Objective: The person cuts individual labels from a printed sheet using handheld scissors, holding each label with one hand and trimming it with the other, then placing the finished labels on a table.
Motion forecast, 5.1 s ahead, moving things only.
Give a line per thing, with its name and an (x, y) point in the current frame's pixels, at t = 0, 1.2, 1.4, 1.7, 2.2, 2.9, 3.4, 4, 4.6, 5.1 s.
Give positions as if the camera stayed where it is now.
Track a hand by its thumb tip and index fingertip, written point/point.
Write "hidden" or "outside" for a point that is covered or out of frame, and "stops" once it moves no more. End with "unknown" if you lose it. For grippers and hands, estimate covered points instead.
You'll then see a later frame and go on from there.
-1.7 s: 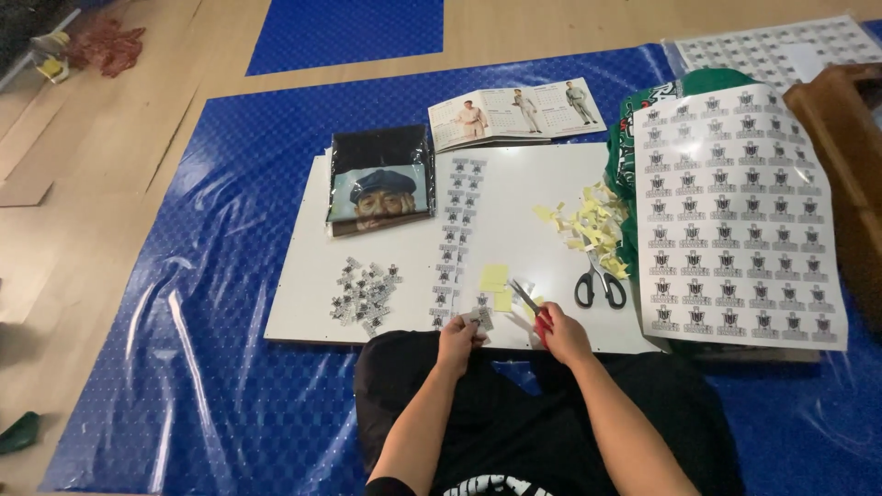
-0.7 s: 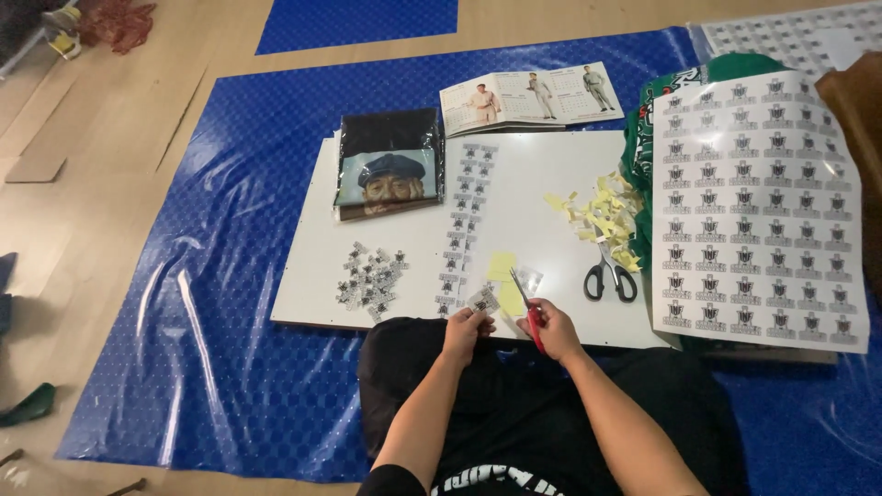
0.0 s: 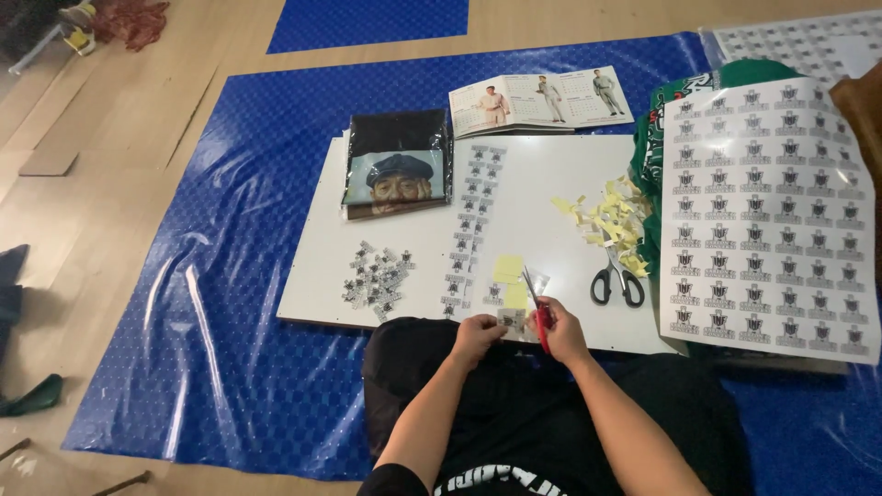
red-handled scissors: (537, 309) (537, 314) (537, 314) (532, 321) (533, 320) (545, 314) (545, 313) (523, 340) stops
small printed logo label: (511, 322) (519, 321) (520, 321) (515, 326) (512, 333) (513, 323) (518, 323) (474, 296) (489, 303) (489, 303)
left hand: (505, 329)/(502, 327) (493, 318)/(494, 314) (500, 319)/(499, 316) (501, 320)/(502, 323) (503, 318)/(504, 325) (502, 322)/(502, 328) (510, 325)/(508, 326) (474, 306)/(467, 312) (488, 314)/(478, 318) (487, 313)/(475, 317)
right hand: (528, 320)/(536, 303) (527, 333)/(529, 311) (528, 332)/(531, 310) (522, 337)/(527, 315) (522, 338)/(525, 316) (529, 325)/(535, 306) (529, 323)/(536, 305) (510, 350)/(515, 342) (507, 343)/(508, 334) (505, 347)/(509, 337)

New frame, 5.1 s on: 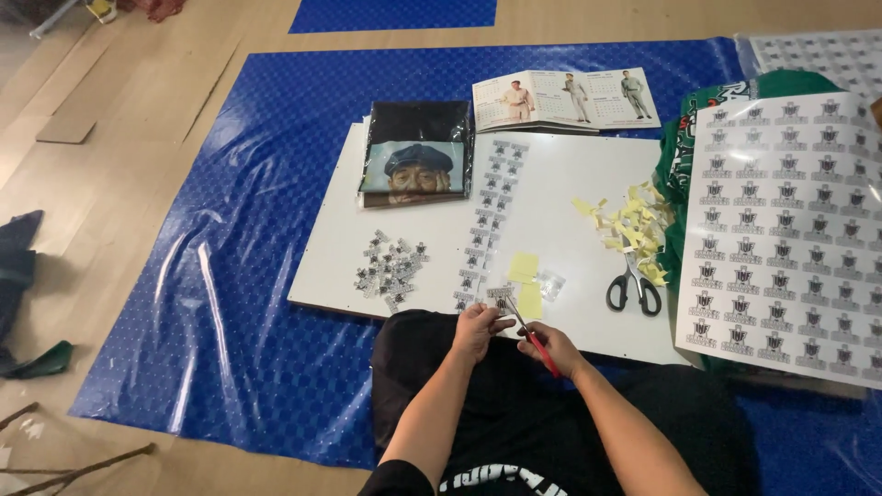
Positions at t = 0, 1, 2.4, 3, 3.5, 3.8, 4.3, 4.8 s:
small printed logo label: (500, 300) (501, 300) (509, 316) stops
left hand: (498, 310)/(486, 314) (501, 309)/(492, 314) (511, 313)/(501, 318) stops

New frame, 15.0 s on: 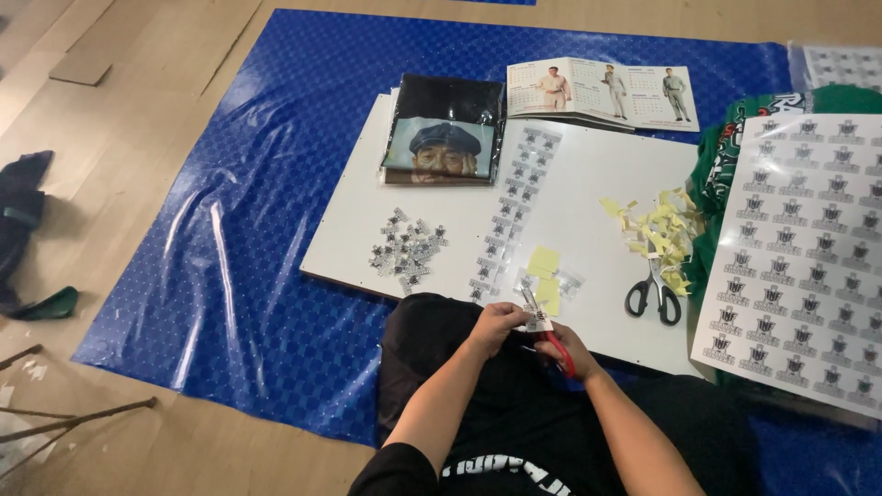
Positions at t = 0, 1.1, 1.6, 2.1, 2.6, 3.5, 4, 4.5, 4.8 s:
right hand: (532, 346)/(534, 341) (534, 351)/(536, 341) (536, 351)/(536, 338) (538, 352)/(537, 340) (542, 351)/(539, 336) stops

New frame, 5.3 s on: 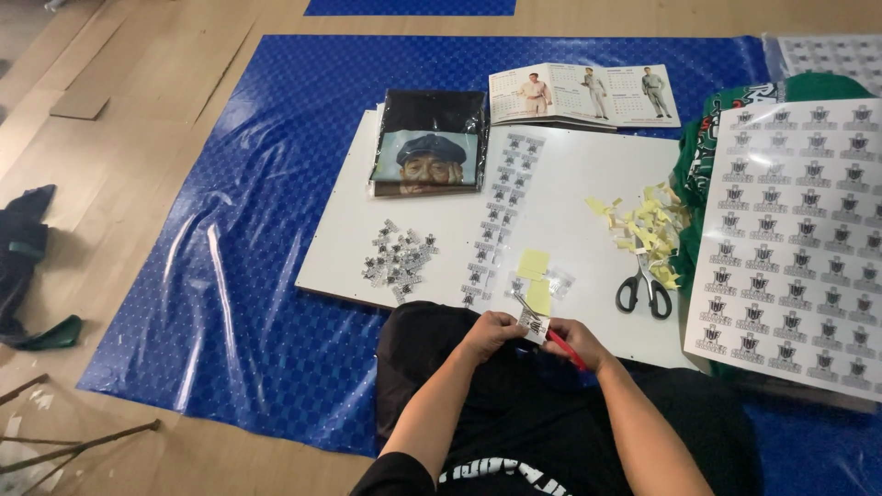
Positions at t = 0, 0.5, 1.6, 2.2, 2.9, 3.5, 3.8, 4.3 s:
small printed logo label: (535, 325) (533, 325) (520, 323) (520, 322) (519, 323) (518, 322) (517, 323) (516, 329)
left hand: (527, 333)/(518, 334) (525, 331)/(518, 332) (522, 327)/(518, 328) (519, 317)/(516, 322) (518, 316)/(516, 322) (513, 316)/(509, 324) (515, 316)/(501, 326) (517, 318)/(514, 320)

